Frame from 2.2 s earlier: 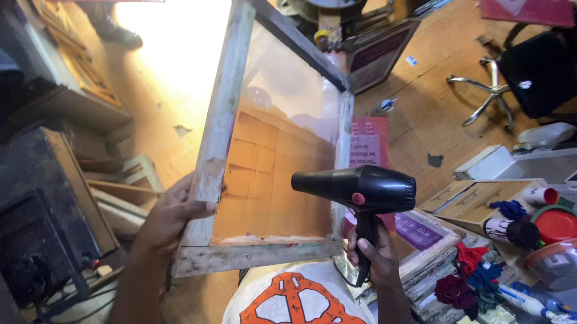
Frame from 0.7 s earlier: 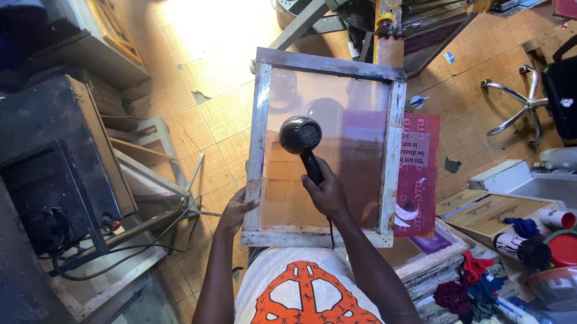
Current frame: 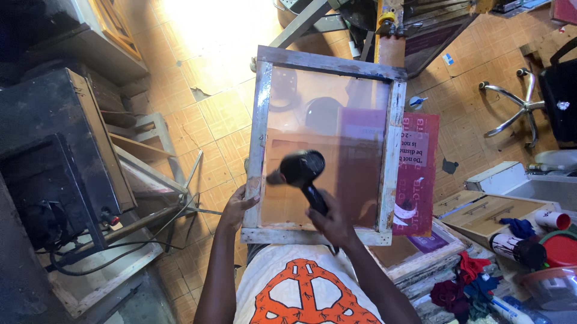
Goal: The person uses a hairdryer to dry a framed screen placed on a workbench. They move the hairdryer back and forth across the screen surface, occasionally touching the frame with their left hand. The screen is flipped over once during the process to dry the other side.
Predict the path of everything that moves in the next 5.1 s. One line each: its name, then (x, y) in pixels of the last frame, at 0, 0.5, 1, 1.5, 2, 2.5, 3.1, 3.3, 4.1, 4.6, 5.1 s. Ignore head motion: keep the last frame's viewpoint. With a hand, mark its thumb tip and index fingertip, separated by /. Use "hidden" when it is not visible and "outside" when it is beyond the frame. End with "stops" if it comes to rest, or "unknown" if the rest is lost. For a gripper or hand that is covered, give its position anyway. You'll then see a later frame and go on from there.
black hairdryer: (301, 172) (317, 192) (320, 196) (360, 209) (403, 214) (410, 188) (411, 171) (413, 167) (402, 161) (400, 176) (397, 166)
left hand: (260, 197)/(255, 183) (256, 196)/(255, 183) (257, 190)/(255, 186) (267, 195)/(254, 191) (267, 195)/(250, 197) (267, 197)/(250, 196) stops
right hand: (308, 208)/(308, 195) (319, 230)/(322, 212) (323, 235)/(325, 216) (362, 251)/(366, 228) (391, 252)/(394, 242) (393, 226)/(399, 218) (391, 207)/(396, 201) (391, 201)/(398, 192) (389, 196)/(392, 189) (382, 212)/(390, 201) (380, 204)/(383, 195)

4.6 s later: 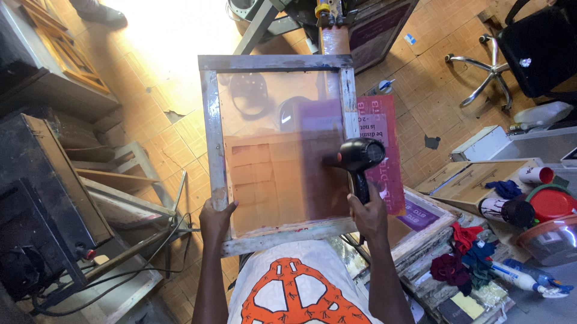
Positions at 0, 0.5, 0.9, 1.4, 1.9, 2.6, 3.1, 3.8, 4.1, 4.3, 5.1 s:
black hairdryer: (359, 157) (354, 147) (363, 148) (364, 137) (350, 131) (296, 138) (274, 132) (254, 134) (255, 139) (262, 142) (295, 161)
left hand: (237, 203)/(220, 202) (238, 203)/(221, 202) (238, 203)/(222, 202) (239, 203)/(222, 202) (240, 203)/(224, 203) (239, 202)/(226, 204) (236, 200)/(223, 201) (217, 191)/(221, 198) stops
right hand: (349, 196)/(355, 183) (345, 188)/(348, 179) (353, 189)/(361, 174) (353, 177)/(357, 170) (339, 172)/(345, 162) (299, 177)/(305, 160) (277, 171)/(282, 156) (264, 174)/(263, 157) (267, 177)/(265, 160) (272, 183)/(271, 165) (301, 200)/(306, 178)

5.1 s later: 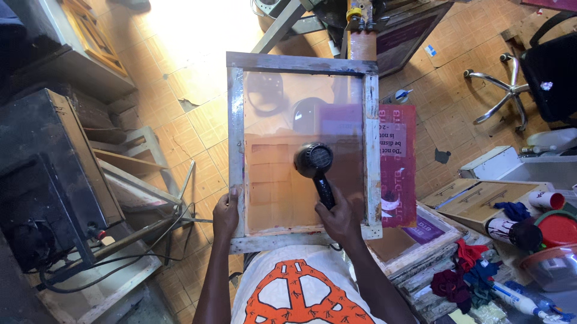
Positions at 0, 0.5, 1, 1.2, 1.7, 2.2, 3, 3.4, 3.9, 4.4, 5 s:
black hairdryer: (314, 163) (277, 165) (293, 188) (316, 188) (300, 180) (311, 212) (306, 169) (295, 143) (280, 137) (281, 139) (306, 150)
left hand: (234, 188)/(236, 195) (235, 192)/(238, 197) (235, 192)/(238, 198) (236, 193)/(236, 197) (246, 192)/(237, 198) (242, 191)/(240, 187) (241, 190)/(235, 184) (241, 193)/(233, 185) (238, 195)/(234, 179) (240, 195)/(223, 172) (241, 195)/(218, 173)
right hand: (316, 203)/(323, 181) (290, 205)/(291, 185) (304, 230)/(303, 210) (322, 230)/(325, 210) (301, 223)/(305, 205) (304, 256)/(313, 233) (300, 210)/(307, 196) (291, 184)/(300, 168) (278, 179)/(282, 162) (276, 182)/(279, 165) (297, 189)/(307, 174)

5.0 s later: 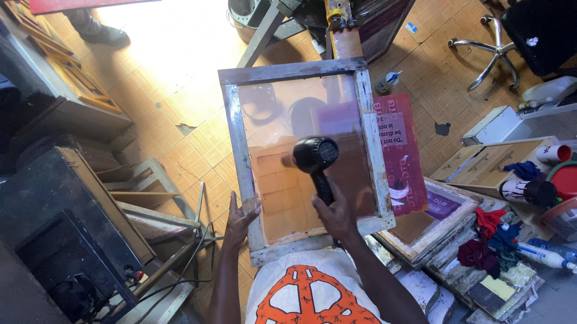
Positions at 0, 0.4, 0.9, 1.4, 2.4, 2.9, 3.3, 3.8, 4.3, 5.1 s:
black hairdryer: (314, 157) (293, 153) (321, 155) (354, 150) (293, 188) (310, 209) (361, 213) (395, 205) (388, 188) (390, 148)
left hand: (258, 210)/(231, 193) (259, 209)/(246, 190) (259, 207)/(247, 190) (254, 205)/(244, 191) (248, 200)/(244, 189) (253, 207)/(245, 187) (253, 207)/(247, 188) (256, 207)/(248, 187) (254, 209)/(247, 189) (254, 211)/(246, 192)
right hand: (313, 197)/(318, 180) (298, 192)/(300, 175) (321, 195)/(325, 179) (346, 187)/(357, 166) (308, 226)/(304, 211) (319, 247)/(318, 230) (353, 251)/(359, 236) (379, 240)/(385, 231) (374, 224)/(378, 215) (383, 183)/(388, 174)

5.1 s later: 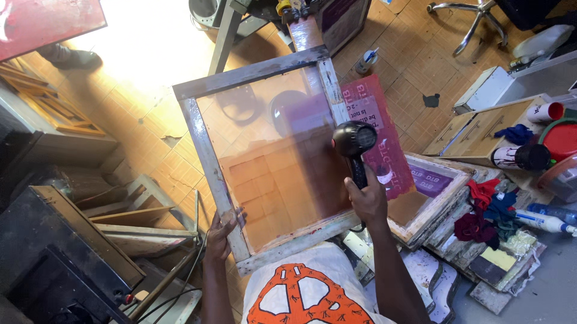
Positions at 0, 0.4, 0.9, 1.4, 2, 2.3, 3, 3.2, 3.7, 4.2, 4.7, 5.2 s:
black hairdryer: (353, 142) (354, 129) (315, 137) (263, 151) (245, 156) (246, 161) (254, 176) (268, 189) (296, 195) (334, 189) (339, 188) (343, 191)
left hand: (234, 221)/(225, 203) (234, 220)/(225, 203) (237, 218)/(227, 205) (231, 213)/(225, 203) (225, 210)/(224, 201) (224, 209)/(223, 200) (225, 207)/(223, 199) (228, 209)/(223, 200) (239, 216)/(223, 200) (251, 214)/(220, 208) (250, 217)/(219, 210) (247, 218)/(217, 209)
right hand: (350, 180)/(356, 168) (348, 166)/(351, 157) (316, 175)/(321, 161) (275, 187)/(273, 170) (263, 192)/(259, 175) (266, 195)/(261, 178) (274, 214)/(270, 200) (287, 228)/(282, 212) (309, 236)/(310, 217) (335, 229)/(334, 219) (340, 227)/(342, 215) (346, 232)/(354, 210)

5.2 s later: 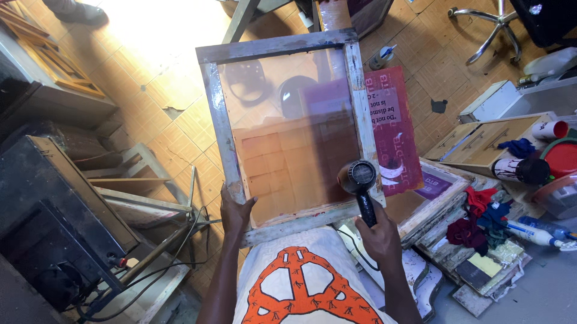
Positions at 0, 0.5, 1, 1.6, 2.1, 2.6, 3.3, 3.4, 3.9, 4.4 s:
black hairdryer: (358, 179) (377, 166) (377, 141) (339, 128) (285, 127) (269, 130) (274, 152) (270, 154) (286, 173) (274, 183)
left hand: (255, 196)/(225, 183) (256, 196)/(223, 183) (255, 194)/(224, 184) (255, 198)/(223, 183) (242, 188)/(231, 191) (231, 187)/(232, 192) stops
right hand: (357, 219)/(366, 200) (367, 203)/(371, 195) (363, 178)/(368, 173) (332, 167)/(337, 160) (292, 166)/(293, 149) (281, 172)/(279, 152) (284, 191)/(284, 171) (283, 193)/(282, 174) (295, 209)/(299, 188) (285, 222)/(287, 200)

